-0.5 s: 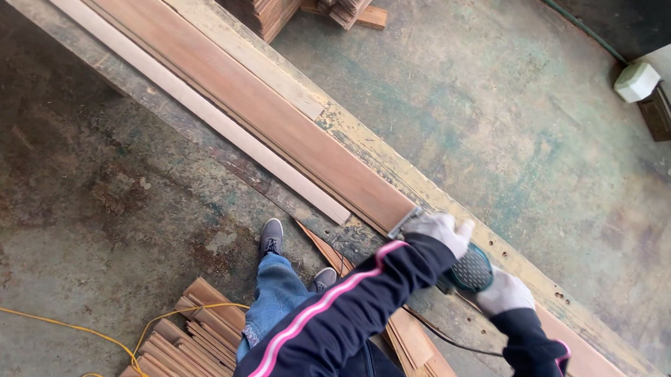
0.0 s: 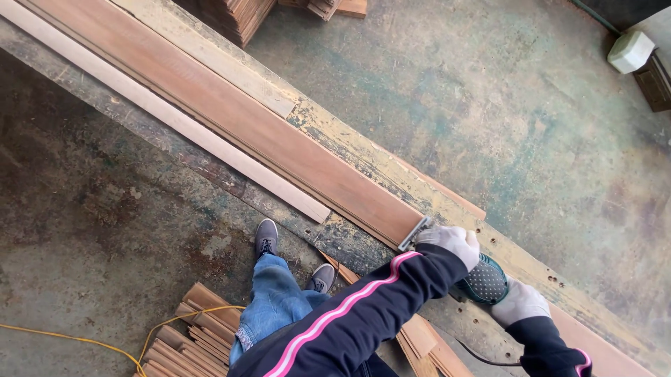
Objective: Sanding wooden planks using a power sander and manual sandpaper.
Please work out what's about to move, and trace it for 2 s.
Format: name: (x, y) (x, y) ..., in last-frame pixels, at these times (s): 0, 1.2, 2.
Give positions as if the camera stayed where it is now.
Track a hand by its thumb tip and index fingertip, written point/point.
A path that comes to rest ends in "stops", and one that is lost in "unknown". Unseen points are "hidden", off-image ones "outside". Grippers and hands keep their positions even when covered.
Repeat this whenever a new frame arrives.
teal power sander: (480, 280) (315, 175) (212, 94)
left hand: (470, 231)/(461, 242) (289, 124)/(295, 140) (184, 37)/(196, 58)
right hand: (485, 296)/(494, 284) (320, 190)/(337, 181) (214, 111)/(241, 104)

